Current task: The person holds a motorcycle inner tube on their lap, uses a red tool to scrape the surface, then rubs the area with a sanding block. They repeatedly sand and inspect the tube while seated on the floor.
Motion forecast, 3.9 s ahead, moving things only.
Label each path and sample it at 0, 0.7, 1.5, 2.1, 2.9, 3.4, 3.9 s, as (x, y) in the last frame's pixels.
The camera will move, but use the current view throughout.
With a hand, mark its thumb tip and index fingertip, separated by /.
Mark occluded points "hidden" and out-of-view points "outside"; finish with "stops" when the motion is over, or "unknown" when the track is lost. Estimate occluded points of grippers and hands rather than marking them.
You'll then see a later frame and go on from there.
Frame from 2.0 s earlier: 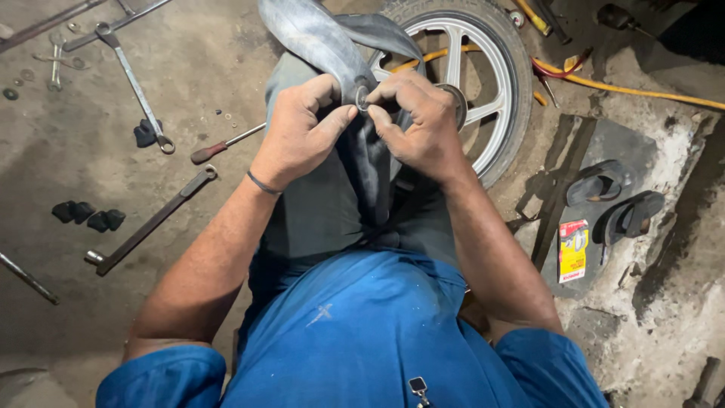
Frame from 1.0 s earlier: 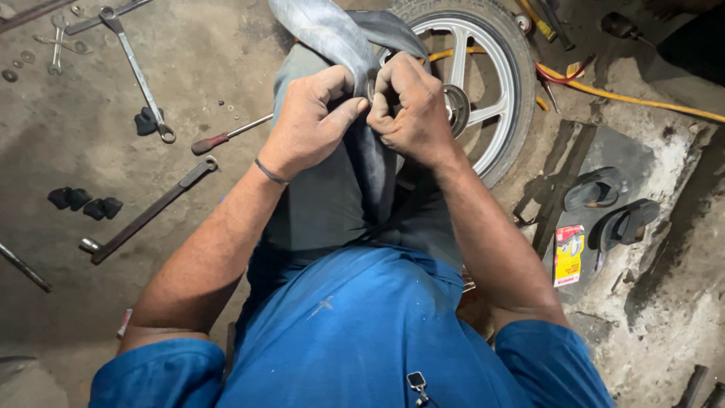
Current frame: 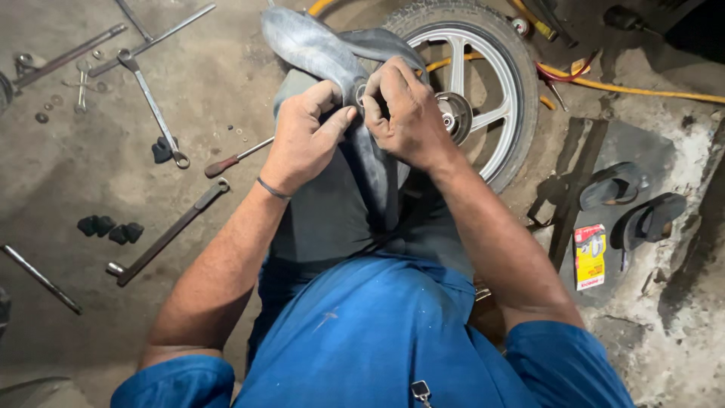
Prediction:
grey rubber inner tube: (353, 91) (358, 94) (357, 93) (367, 108) (461, 172) (428, 156) (397, 141)
left hand: (352, 111)/(341, 114) (354, 115)/(344, 113) (347, 113)/(350, 108) (369, 106)/(359, 86) (522, 122)/(509, 112) unknown
right hand: (371, 93)/(377, 88) (380, 98)/(381, 86) (382, 156)/(389, 150) (573, 241)/(574, 238) (502, 323)/(511, 320) (458, 304)/(466, 304) (475, 289)/(475, 287)

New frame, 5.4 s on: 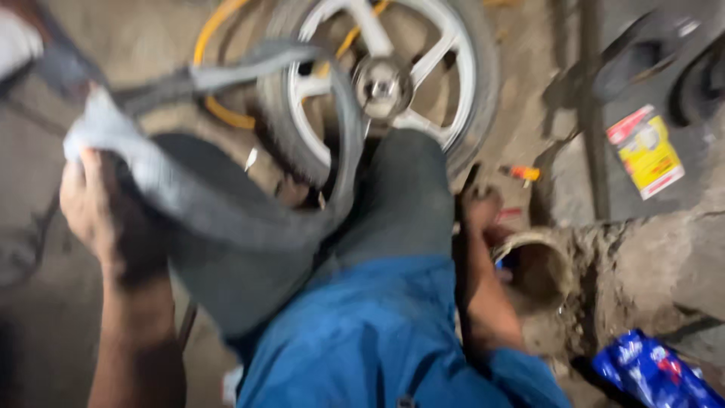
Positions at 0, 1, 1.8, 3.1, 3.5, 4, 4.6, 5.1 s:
grey rubber inner tube: (181, 193) (387, 146) (262, 159) (252, 154) (215, 166) (229, 145) (246, 197) (226, 215)
left hand: (91, 150)/(117, 156) (299, 233)/(237, 187) (222, 221)/(224, 159) (267, 220)/(226, 174) (250, 209)/(222, 186) (292, 213)/(275, 205) (237, 216)/(236, 217) (200, 220)/(213, 210)
right hand: (467, 179)/(489, 183) (475, 169)/(605, 127) (316, 169)/(294, 162) (280, 93)/(287, 50) (223, 125)/(212, 98) (112, 289)/(115, 279) (282, 211)/(281, 210) (252, 234)/(259, 232)

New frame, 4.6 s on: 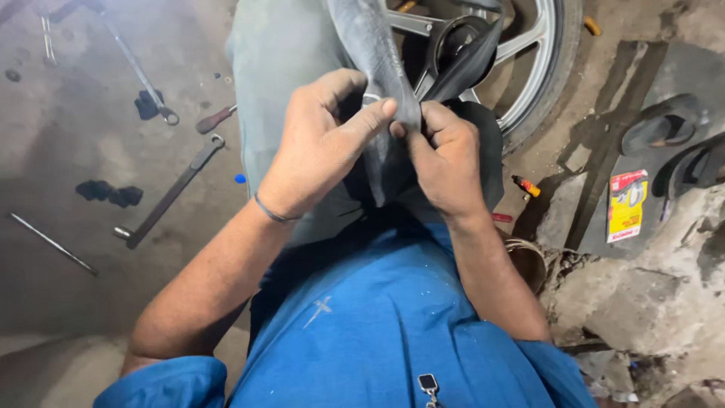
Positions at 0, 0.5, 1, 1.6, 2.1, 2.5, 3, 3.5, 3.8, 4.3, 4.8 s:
grey rubber inner tube: (387, 91) (363, 98) (365, 95) (355, 90) (343, 89) (350, 82) (334, 93) (323, 91) (406, 77) (376, 140) (361, 149)
left hand: (384, 106)/(374, 107) (343, 88)/(356, 84) (384, 134)/(350, 102) (370, 121)/(370, 102) (369, 111)/(368, 90) (370, 107)/(340, 111) (360, 120)/(355, 89) (342, 120)/(348, 96) (363, 107)/(357, 84) (321, 57)/(322, 56) (316, 43)/(317, 53)
right hand: (402, 127)/(398, 126) (376, 134)/(377, 137) (392, 76)/(397, 106) (371, 59)/(390, 84) (365, 82)/(385, 107) (372, 80)/(399, 110) (361, 54)/(382, 92) (362, 47)/(361, 83) (378, 29)/(370, 16) (509, 203)/(512, 204) (509, 298)/(511, 296)

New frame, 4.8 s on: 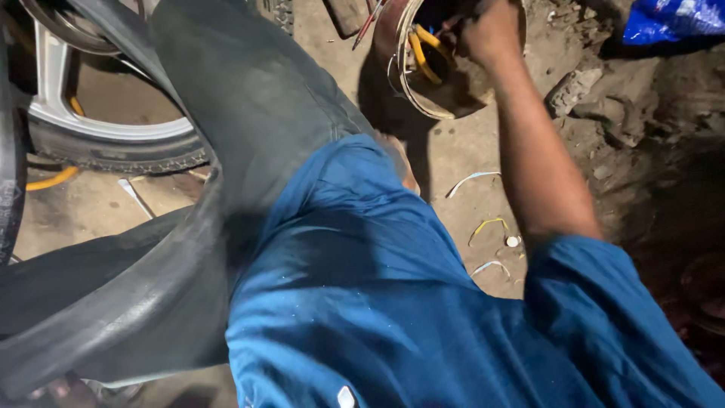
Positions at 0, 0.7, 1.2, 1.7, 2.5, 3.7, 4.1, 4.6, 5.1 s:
grey rubber inner tube: (119, 306) (79, 320) outside outside stops
wooden sanding block: (347, 15) (347, 15) (299, 7) outside (122, 260) (148, 170) (98, 152) (105, 145) (80, 173)
reddish sandpaper strip: hidden hidden hidden hidden (141, 197) (5, 304) outside (92, 187) (66, 228)
left hand: outside outside outside (161, 256)/(145, 241) (168, 254)/(130, 210) (40, 325)/outside (89, 276)/outside (190, 286)/(58, 265) (166, 238)/(164, 229)
right hand: (463, 17)/(462, 9) (489, 15)/outside outside (232, 28)/outside outside (68, 154)/(74, 159) outside (20, 59)/(23, 59) outside

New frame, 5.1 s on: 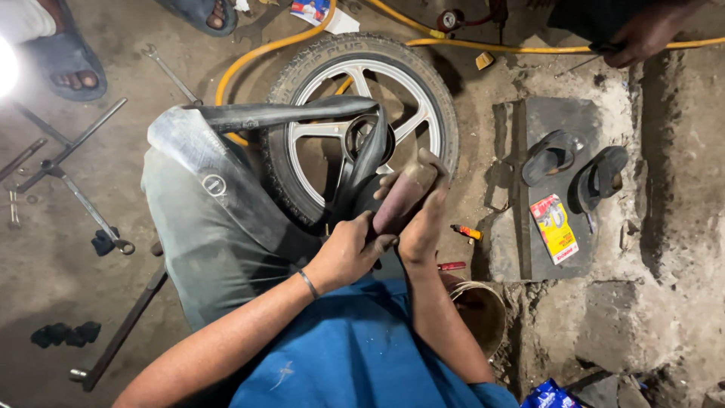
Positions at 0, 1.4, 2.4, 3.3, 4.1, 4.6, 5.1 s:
grey rubber inner tube: (224, 184) (190, 186) (168, 176) (211, 166) (213, 174) stops
wooden sanding block: (408, 195) (280, 182) (267, 198) (279, 167) (294, 171) (276, 87) (293, 129)
reddish sandpaper strip: (397, 202) (290, 218) (258, 202) (281, 215) (296, 190) (291, 169) (286, 146)
left hand: (393, 239)/(378, 233) (198, 181)/(205, 207) (222, 173)/(194, 194) (262, 188)/(241, 173) (260, 198)/(260, 191) (270, 203)/(273, 191) (256, 177)/(258, 168)
right hand: (429, 184)/(425, 150) (256, 173)/(262, 177) (249, 224)/(259, 216) (251, 165)/(258, 159) (283, 164)/(281, 155) (265, 109)/(231, 91) (277, 129)/(254, 101)

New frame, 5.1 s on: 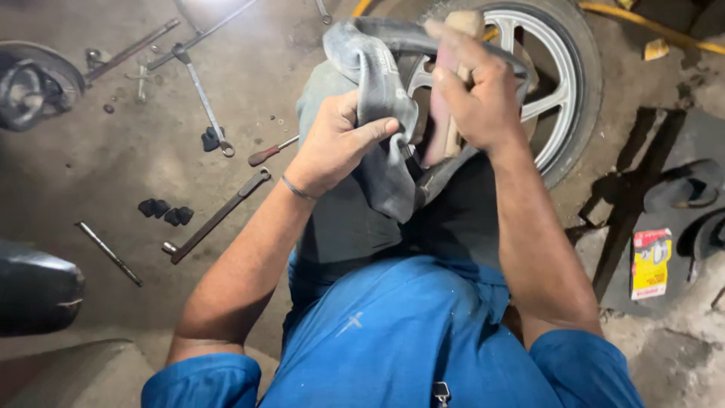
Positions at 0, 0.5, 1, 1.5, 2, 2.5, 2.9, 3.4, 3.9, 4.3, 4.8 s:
grey rubber inner tube: (383, 113) (383, 106) (360, 77) (385, 111) (365, 75) (379, 121) (385, 93) (389, 64) (394, 90) (382, 87) (381, 93)
wooden sanding block: (455, 88) (445, 97) (402, 113) (449, 72) (397, 160) (439, 74) (465, 78) (385, 182) (452, 75) (452, 61) (421, 137)
reddish sandpaper strip: (439, 104) (427, 119) (385, 140) (428, 93) (380, 185) (419, 83) (441, 89) (368, 210) (424, 101) (429, 78) (403, 152)
left hand: (395, 125)/(400, 116) (389, 126)/(393, 110) (385, 130)/(394, 102) (387, 128)/(392, 116) (386, 137)/(399, 106) (387, 139)/(388, 129) (386, 141)/(384, 131) (378, 137)/(391, 125) (391, 132)/(404, 112) (392, 127)/(401, 112) (384, 136)/(396, 113)
right hand: (437, 82)/(432, 43) (403, 43)/(421, 27) (405, 52)/(427, 37) (433, 28)/(444, 25) (410, 68)/(421, 62) (435, 30)/(450, 28) (449, 54)/(461, 38) (403, 104)/(414, 75) (434, 54)/(441, 46) (443, 46)/(457, 41) (429, 83)/(432, 71)

